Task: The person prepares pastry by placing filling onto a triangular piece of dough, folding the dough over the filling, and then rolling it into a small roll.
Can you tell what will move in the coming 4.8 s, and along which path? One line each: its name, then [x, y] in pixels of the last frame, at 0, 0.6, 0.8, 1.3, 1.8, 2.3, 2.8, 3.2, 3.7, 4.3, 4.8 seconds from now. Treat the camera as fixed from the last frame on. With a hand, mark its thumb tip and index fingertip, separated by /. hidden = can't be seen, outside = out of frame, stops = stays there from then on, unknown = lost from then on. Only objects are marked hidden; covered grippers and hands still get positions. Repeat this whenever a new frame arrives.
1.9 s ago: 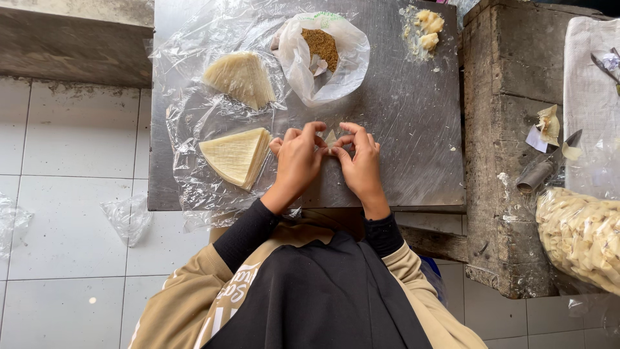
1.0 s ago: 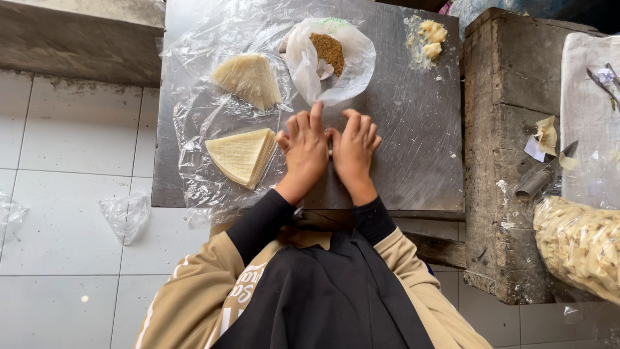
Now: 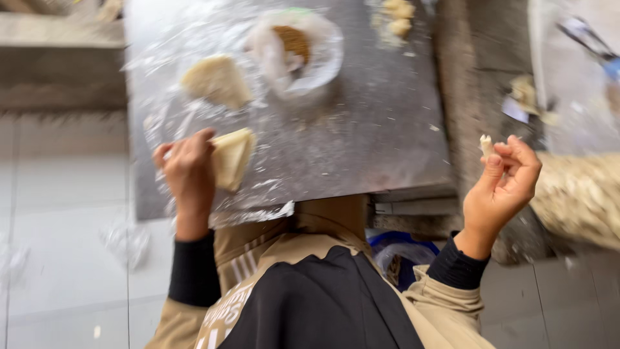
triangular pastry wrapper: [231, 150] [335, 161] [316, 159] [314, 153] stops
small white paper scoop: [294, 62] [294, 62] [294, 62] [294, 62] [294, 62] [294, 62] [294, 62] [283, 62] [288, 61] [294, 61] [315, 150]
left hand: [209, 144]/[211, 136] [317, 152]/[316, 132] [305, 157]/[298, 138] [300, 160]/[295, 141] [300, 161]/[293, 140] [299, 163]/[290, 142] [298, 162]/[289, 143] [298, 162]/[290, 142] [295, 160]/[288, 139] [302, 176]/[308, 152] [297, 169]/[282, 146]
right hand: [497, 150]/[508, 141] outside [467, 102]/[460, 82] [390, 42]/[381, 31] [344, 125]/[322, 122] [330, 128]/[314, 120] [332, 107]/[315, 103] [282, 59]/[283, 31] [276, 23]/[266, 1] [292, 48]/[309, 13] [315, 138]/[323, 108]

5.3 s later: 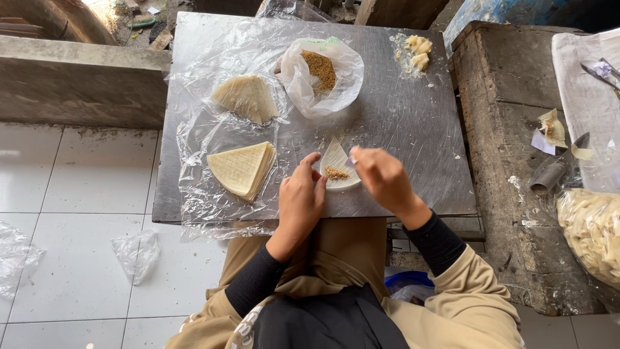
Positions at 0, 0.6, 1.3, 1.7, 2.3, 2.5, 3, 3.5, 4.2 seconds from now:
triangular pastry wrapper: [337, 168] [342, 168] [339, 165] [338, 164] [335, 158] [337, 158] [335, 157] [334, 154] [337, 150]
small white paper scoop: [351, 162] [313, 75] stops
left hand: [322, 177]/[317, 155] [335, 172]/[331, 152] [335, 179]/[334, 158] [331, 181]/[336, 170] [331, 167]/[327, 148] [331, 167]/[334, 148] [330, 163]/[329, 145] [326, 154]/[322, 134] [330, 151]/[331, 143]
right hand: [354, 161]/[356, 150] [347, 104]/[349, 83] [344, 174]/[350, 154] [342, 185]/[348, 151] [338, 165]/[345, 137] [342, 165]/[342, 138] [341, 164]/[347, 138] [339, 156]/[344, 135] [342, 153]/[344, 138]

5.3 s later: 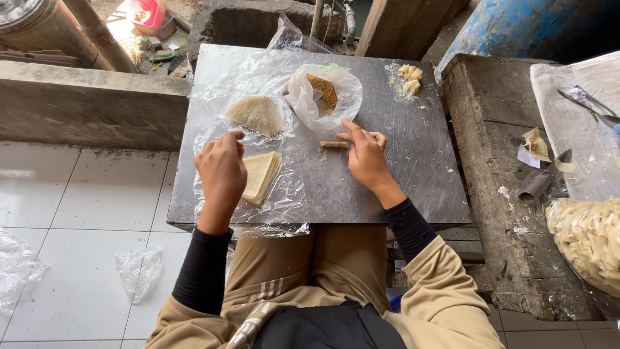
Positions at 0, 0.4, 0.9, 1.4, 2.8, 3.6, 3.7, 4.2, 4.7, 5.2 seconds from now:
triangular pastry wrapper: [334, 144] [371, 124] hidden hidden hidden hidden hidden hidden hidden hidden
triangular pastry wrapper: hidden hidden [257, 177] [259, 177] [336, 176] stops
left hand: [239, 148]/[241, 136] [232, 159]/[233, 147] [234, 169]/[237, 173] [239, 165]/[242, 156] [324, 184]/[319, 165] stops
right hand: [352, 146]/[342, 122] [380, 128]/[387, 110] unknown

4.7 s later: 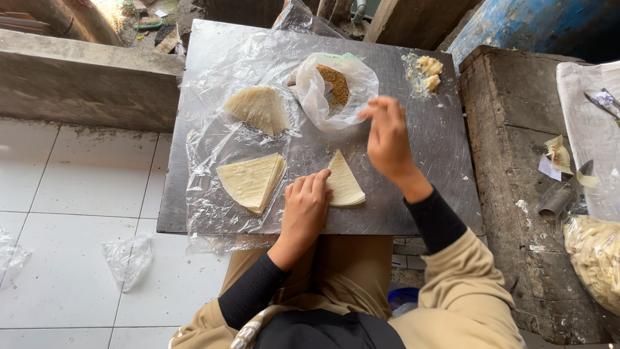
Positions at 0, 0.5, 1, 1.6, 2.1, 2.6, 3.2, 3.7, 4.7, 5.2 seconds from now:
small white paper scoop: [326, 87] hidden hidden [341, 94] [344, 168] hidden hidden [334, 98] stops
left hand: [330, 191]/[326, 170] [332, 190]/[323, 167] [334, 191]/[325, 168] [332, 189]/[329, 170] [324, 198]/[328, 179] [321, 201]/[310, 176] [322, 190]/[314, 169] [340, 188]/[339, 172] [336, 192]/[340, 174] [331, 195]/[345, 177]
right hand: [372, 126]/[361, 119] [335, 81]/[332, 71] [343, 73]/[333, 57] [344, 86]/[348, 61] [351, 157]/[347, 132] [339, 181]/[327, 160] [353, 80]/[352, 60] [373, 187]/[370, 168] [355, 188]/[358, 165] [347, 189]/[347, 162]

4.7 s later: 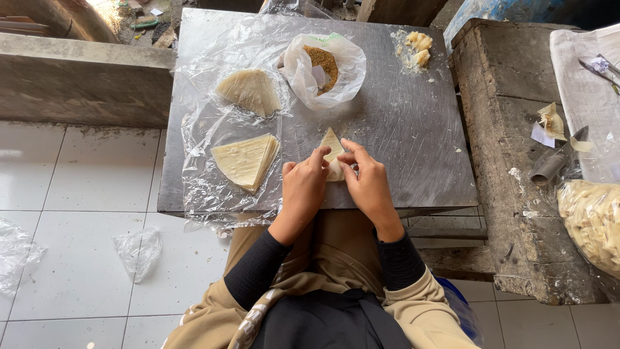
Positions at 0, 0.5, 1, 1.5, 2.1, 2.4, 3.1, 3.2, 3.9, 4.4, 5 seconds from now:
triangular pastry wrapper: [332, 157] [331, 154] [331, 151] [331, 147] [332, 147] [331, 148] [329, 148] [328, 149] [329, 130] [349, 106] hidden
left hand: [324, 168]/[328, 150] [320, 171]/[332, 152] [321, 157]/[324, 143] [324, 161]/[327, 146] [325, 155]/[327, 137] [323, 153]/[324, 141] [323, 150]/[320, 136] [323, 149]/[319, 134] [326, 115]/[310, 99] [316, 168]/[306, 146] [322, 174]/[316, 156]
right hand: [343, 163]/[344, 139] [335, 164]/[333, 138] [335, 161]/[335, 132] [336, 156]/[337, 132] [338, 156]/[337, 130] [336, 158]/[336, 133] [336, 150]/[339, 127] [335, 148]/[339, 125] [330, 113]/[342, 98] [363, 109]/[363, 96] outside

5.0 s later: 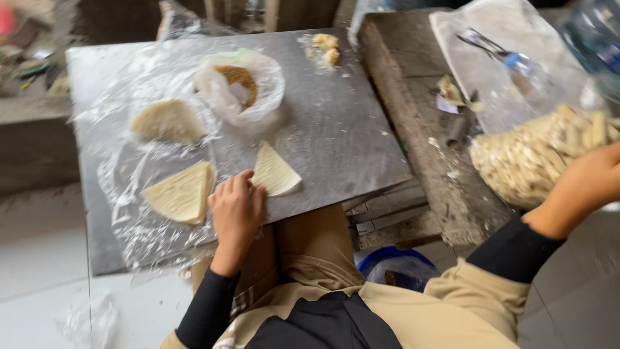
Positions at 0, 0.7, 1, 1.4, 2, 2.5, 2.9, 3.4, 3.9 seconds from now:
small white paper scoop: [238, 93] [238, 93] [238, 93] [238, 93] [230, 95] [227, 88] [233, 90] [230, 94] [253, 89]
right hand: outside/[619, 130] [282, 153]/[259, 146] [282, 154]/[259, 149] [283, 123]/[267, 118] [238, 90]/[239, 75] [236, 87]/[226, 83] [244, 84]/[232, 81] [232, 85]/[225, 81] [267, 88]/[265, 82]

